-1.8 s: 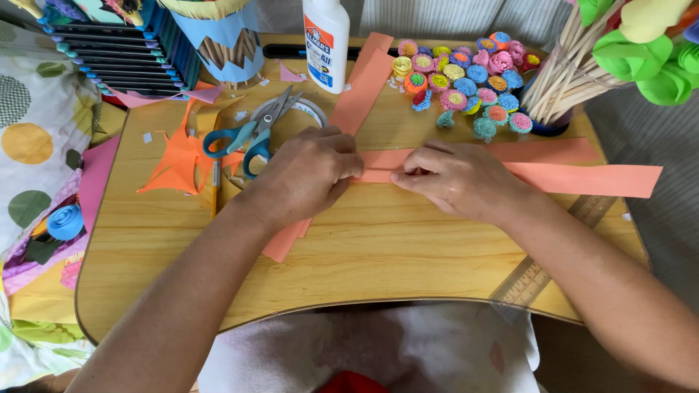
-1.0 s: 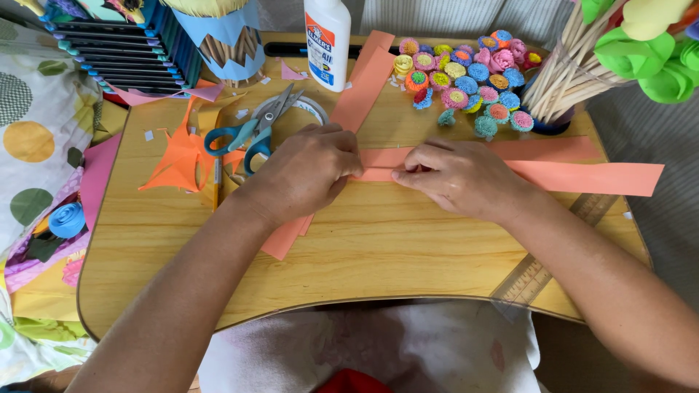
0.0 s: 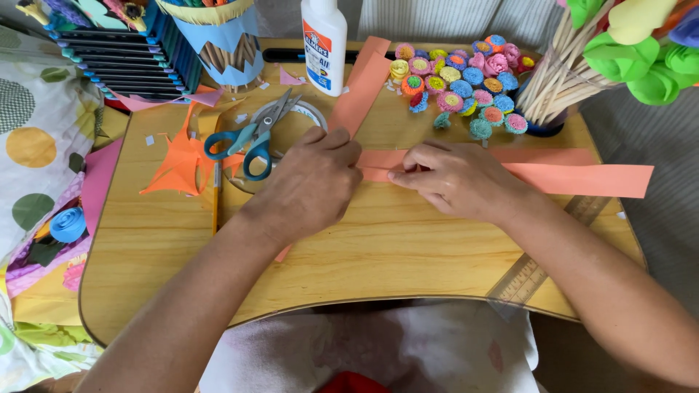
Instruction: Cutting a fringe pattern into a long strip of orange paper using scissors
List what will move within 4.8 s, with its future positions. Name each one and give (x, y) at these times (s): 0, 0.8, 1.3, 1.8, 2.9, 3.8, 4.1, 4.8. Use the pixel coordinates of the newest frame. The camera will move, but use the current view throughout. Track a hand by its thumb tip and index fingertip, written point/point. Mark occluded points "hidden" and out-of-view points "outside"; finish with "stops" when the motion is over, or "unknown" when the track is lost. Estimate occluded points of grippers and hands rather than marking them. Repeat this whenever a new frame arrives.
long orange paper strip: (505, 178) (426, 177) (424, 177) (422, 178) (415, 180) stops
left hand: (353, 175)/(341, 186) (358, 176)/(373, 169) (358, 177)/(379, 168) (362, 191)/(373, 185) (356, 181)/(383, 163) (355, 179)/(382, 164) (356, 181)/(374, 171) (362, 178)/(378, 170)
right hand: (413, 176)/(400, 182) (430, 174)/(413, 179) (434, 175)/(413, 180) (437, 179)/(415, 182) (433, 180)/(419, 182) (442, 184)/(423, 185) stops

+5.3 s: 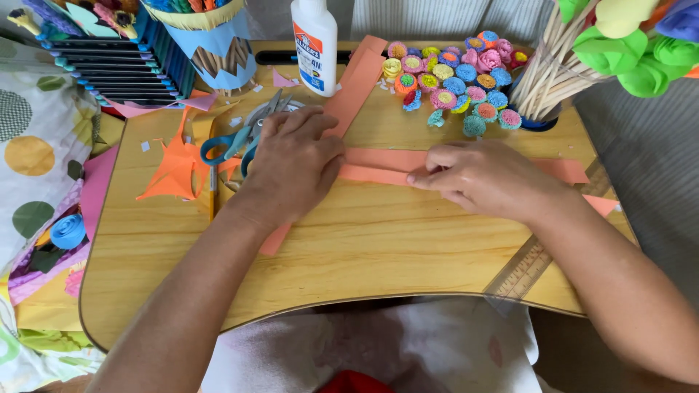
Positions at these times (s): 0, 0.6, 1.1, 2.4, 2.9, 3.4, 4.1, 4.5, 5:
left hand: (340, 162)/(339, 154) (327, 142)/(321, 139) (360, 168)/(376, 151) (358, 171)/(381, 153) (356, 174)/(380, 155) (359, 175)/(380, 157) (362, 177)/(393, 159) stops
right hand: (442, 180)/(418, 186) (437, 179)/(413, 178) (427, 178)/(404, 173) (441, 184)/(414, 179) (443, 187)/(419, 181) (439, 185)/(417, 181) (448, 186)/(426, 177) (456, 192)/(435, 182) (455, 194)/(436, 183)

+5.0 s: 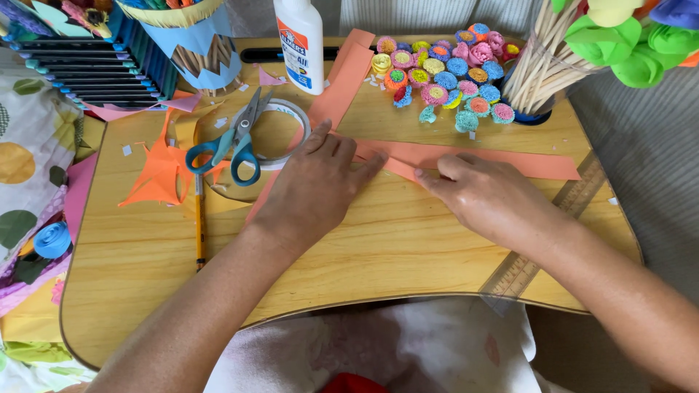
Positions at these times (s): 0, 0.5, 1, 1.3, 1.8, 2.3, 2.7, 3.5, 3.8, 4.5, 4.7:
long orange paper strip: (413, 174) (413, 174) (413, 174) (412, 174) (413, 176) (406, 170) (422, 179) (420, 178) (421, 178) (424, 180) (429, 183)
left hand: (349, 175)/(382, 155) (349, 175)/(382, 156) (350, 176)/(382, 156) (357, 177)/(378, 157) (382, 197)/(413, 163) (381, 178)/(395, 159) (381, 180)/(398, 163) (383, 180)/(399, 163) (382, 180)/(398, 164) (402, 193)/(416, 175) (400, 192)/(415, 172)
right hand: (446, 190)/(427, 180) (445, 191)/(427, 182) (448, 190)/(428, 182) (444, 192)/(426, 181) (448, 194)/(434, 189) (437, 186)/(419, 181) (458, 197)/(439, 183) (461, 200)/(440, 189) (460, 202)/(441, 189) (455, 205)/(436, 189) (468, 208)/(448, 190)

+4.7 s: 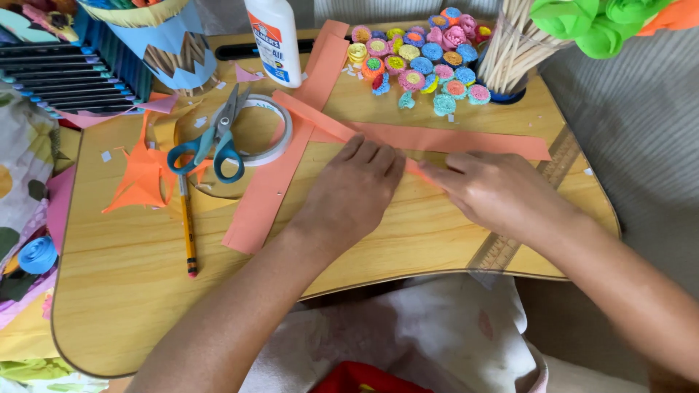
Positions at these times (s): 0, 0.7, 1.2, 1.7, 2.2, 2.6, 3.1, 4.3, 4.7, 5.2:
left hand: (384, 178)/(397, 157) (370, 185)/(399, 153) (371, 184)/(400, 153) (368, 185)/(398, 154) (369, 179)/(393, 151) (374, 167)/(384, 148) (385, 176)/(395, 164) (378, 184)/(413, 158) stops
right hand: (451, 188)/(430, 173) (477, 190)/(437, 177) (473, 191)/(437, 178) (470, 188)/(436, 179) (468, 188)/(432, 177) (446, 191)/(419, 183) (465, 196)/(440, 178) (474, 202)/(445, 185) stops

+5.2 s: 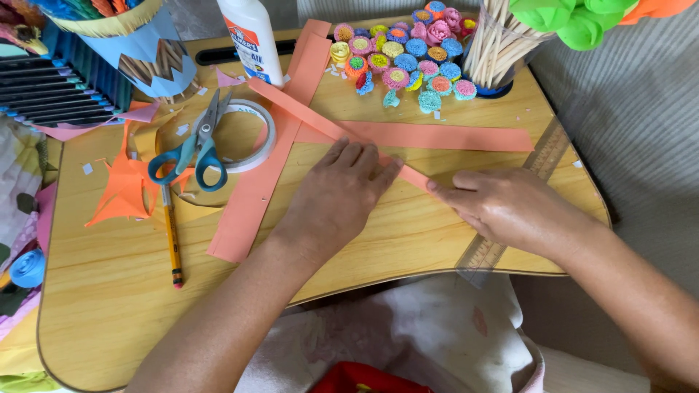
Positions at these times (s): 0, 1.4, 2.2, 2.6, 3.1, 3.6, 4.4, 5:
long orange paper strip: (388, 160) (356, 145) (353, 145) (352, 144) (353, 146) (353, 143) (350, 142) (347, 145)
left hand: (366, 187)/(397, 160) (384, 188)/(404, 170) (382, 187)/(405, 168) (383, 188)/(401, 169) (404, 198)/(417, 183) (404, 203)/(425, 183) (403, 204)/(425, 184) (398, 209)/(424, 186)
right hand: (463, 205)/(434, 187) (455, 203)/(438, 199) (454, 202)/(440, 199) (453, 202)/(440, 199) (452, 206)/(438, 201) (462, 213)/(443, 199) (466, 215)/(447, 205) (472, 236)/(434, 205)

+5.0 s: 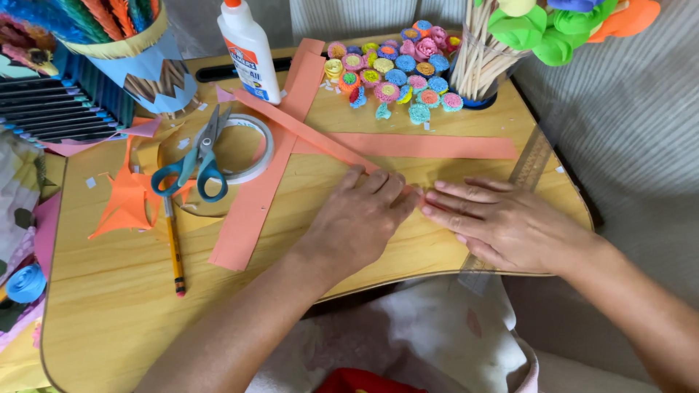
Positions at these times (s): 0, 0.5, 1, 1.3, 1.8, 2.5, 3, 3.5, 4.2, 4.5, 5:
long orange paper strip: (341, 154) (347, 161) (333, 153) (335, 152) (327, 123) (463, 116) (441, 122) (482, 142) (490, 130) (431, 121) (469, 103)
teal-handled scissors: (201, 153) (201, 153) (201, 153) (201, 153) (201, 153) (201, 153) (201, 153) (201, 153) (210, 161) (213, 156) (229, 122)
clear plastic ruler: (522, 181) (522, 181) (522, 181) (522, 181) (522, 181) (522, 181) (522, 181) (522, 181) (498, 205) (484, 215) (476, 211)
left hand: (391, 213)/(414, 191) (304, 138)/(318, 122) (312, 154)/(316, 123) (304, 133)/(307, 139) (297, 120)/(302, 122) (234, 92)/(246, 78) (290, 128)/(281, 123) (315, 145)/(310, 143) (200, 192)/(178, 181) (207, 195)/(175, 173) (234, 154)/(215, 133)
right hand: (461, 237)/(424, 208) (365, 169)/(364, 156) (354, 158)/(354, 151) (375, 150)/(370, 148) (404, 159)/(377, 144) (447, 86)/(383, 81) (351, 122)/(342, 110) (327, 138)/(318, 120) (305, 137)/(301, 126) (266, 136)/(257, 122) (290, 86)/(288, 68)

